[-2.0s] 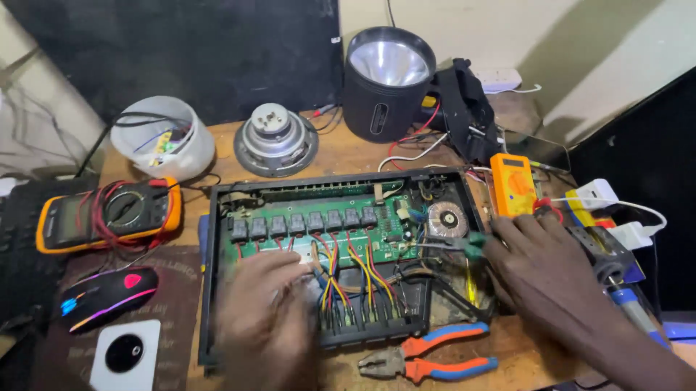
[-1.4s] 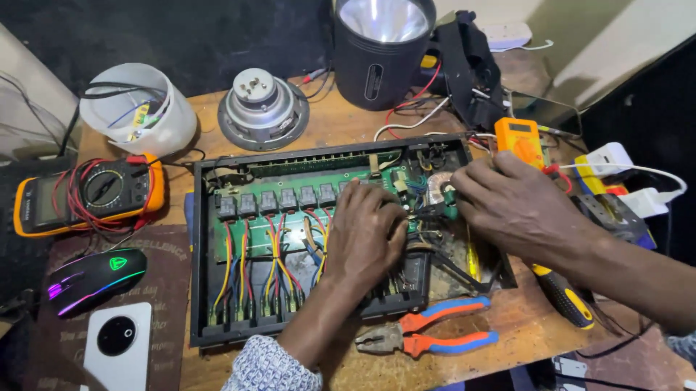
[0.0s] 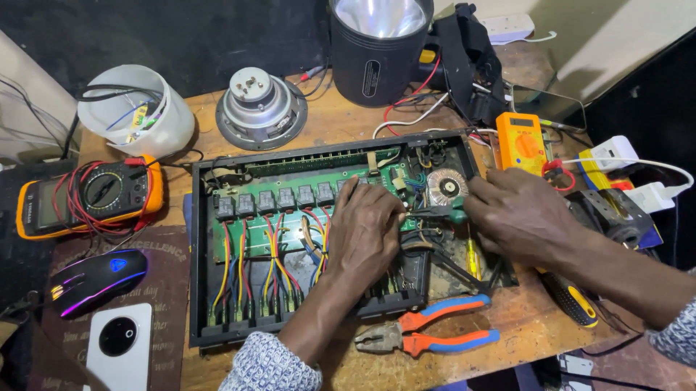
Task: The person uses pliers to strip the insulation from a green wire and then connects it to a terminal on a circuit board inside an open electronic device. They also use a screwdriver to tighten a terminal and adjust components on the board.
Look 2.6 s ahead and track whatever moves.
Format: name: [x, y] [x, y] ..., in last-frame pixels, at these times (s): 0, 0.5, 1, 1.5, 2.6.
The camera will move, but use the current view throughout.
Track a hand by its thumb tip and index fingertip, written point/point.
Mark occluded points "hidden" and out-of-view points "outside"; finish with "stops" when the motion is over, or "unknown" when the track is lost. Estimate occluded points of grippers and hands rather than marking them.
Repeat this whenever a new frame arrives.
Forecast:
green-handled pliers: [452, 214] [456, 222] [450, 215] [456, 231] [468, 234]
right hand: [478, 222]/[479, 210] [472, 240]/[484, 233] [471, 216]/[478, 213] [469, 249]/[485, 246] [481, 255]/[485, 240]

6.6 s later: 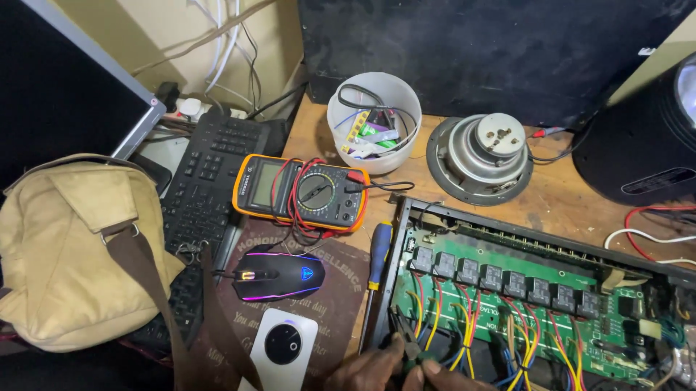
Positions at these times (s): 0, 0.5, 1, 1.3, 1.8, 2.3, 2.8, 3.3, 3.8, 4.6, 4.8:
green-handled pliers: hidden hidden [459, 362] [477, 325] [443, 316] [427, 324] [437, 336] [458, 324] [453, 328] [432, 340] [440, 329]
left hand: [415, 363]/[405, 336] [406, 363]/[401, 337] [406, 376]/[394, 348] [404, 366]/[393, 338] [427, 341]/[423, 290] [419, 337]/[421, 311] [412, 340]/[418, 310] [434, 328]/[443, 287] [423, 330]/[435, 305] [410, 333]/[431, 307] [408, 331]/[426, 302]

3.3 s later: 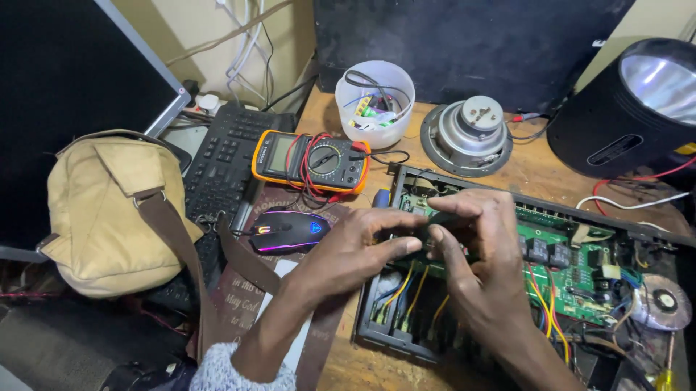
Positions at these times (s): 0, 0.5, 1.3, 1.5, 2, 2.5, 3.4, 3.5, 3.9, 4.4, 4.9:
green-handled pliers: [438, 231] [433, 232] [417, 241] [423, 229] [421, 231] [419, 232] [400, 251] [398, 253] [411, 250] [429, 296] [470, 293]
left hand: [420, 243]/[429, 221] [411, 246]/[422, 235] [401, 246]/[419, 233] [399, 246]/[415, 232] [402, 246]/[416, 234] [401, 246]/[412, 238] [395, 249]/[410, 247] [397, 249]/[413, 249] [377, 267]/[387, 229] [396, 307]/[401, 277] [405, 303]/[408, 279]
right hand: [437, 229]/[434, 203] [417, 224]/[413, 202] [410, 218]/[396, 198] [405, 226]/[448, 211] [402, 228]/[445, 221] [410, 229]/[442, 223] [427, 218]/[402, 240] [426, 216]/[401, 240] [416, 243]/[420, 223] [437, 312]/[447, 311] [472, 303]/[449, 309]

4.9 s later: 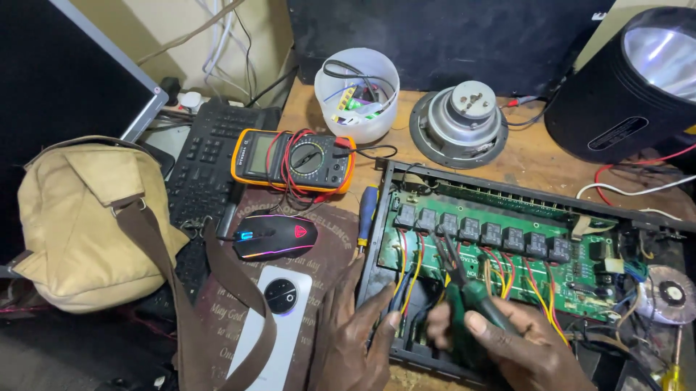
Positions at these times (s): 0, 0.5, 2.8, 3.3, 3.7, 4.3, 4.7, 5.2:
green-handled pliers: [465, 295] [392, 322] [411, 303] [407, 305] [403, 307] [414, 296] [420, 287] [413, 287]
left hand: [394, 312]/[399, 284] [382, 301]/[382, 301] [398, 298]/[390, 276] [396, 307]/[390, 283] [384, 299]/[390, 281] [398, 309]/[397, 278] [406, 298]/[401, 271] [415, 317]/[391, 277]
right hand: [467, 306]/[444, 312] [417, 319]/[390, 352] [407, 317]/[410, 351] [398, 325]/[409, 358] [388, 324]/[394, 352] [396, 312]/[421, 340] [415, 298]/[441, 316] [403, 294]/[419, 329]

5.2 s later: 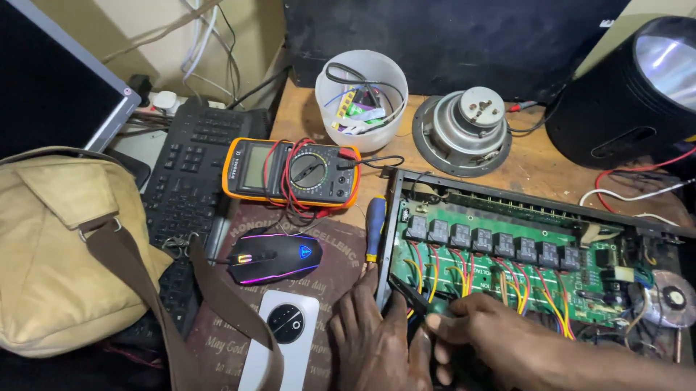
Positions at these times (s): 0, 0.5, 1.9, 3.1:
green-handled pliers: [432, 311] [432, 309] [472, 325] [438, 319]
left hand: [432, 340]/[403, 298] [431, 347]/[402, 297] [428, 310]/[420, 295] [413, 306]/[415, 309]
right hand: [421, 318]/[442, 357] [416, 312]/[459, 349] [462, 334]/[470, 375] [416, 326]/[441, 356]

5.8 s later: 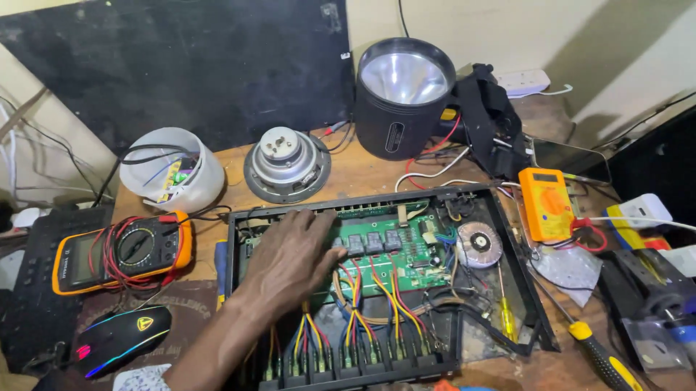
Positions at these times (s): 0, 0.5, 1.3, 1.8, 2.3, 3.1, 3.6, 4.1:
green circuit board with relays: [346, 258] [352, 256] [361, 249] [364, 250] [358, 250] [360, 259] [357, 254] [365, 258]
open black device chassis: [378, 291] [378, 291] [378, 291] [378, 291] [378, 291] [378, 291] [387, 278] [398, 282]
left hand: [335, 256]/[330, 222] [343, 260]/[328, 228] [355, 253]/[331, 222] [357, 252]/[330, 222] [353, 253]/[329, 223] [234, 336]/[235, 307] [227, 327]/[209, 289] [227, 333]/[223, 292]

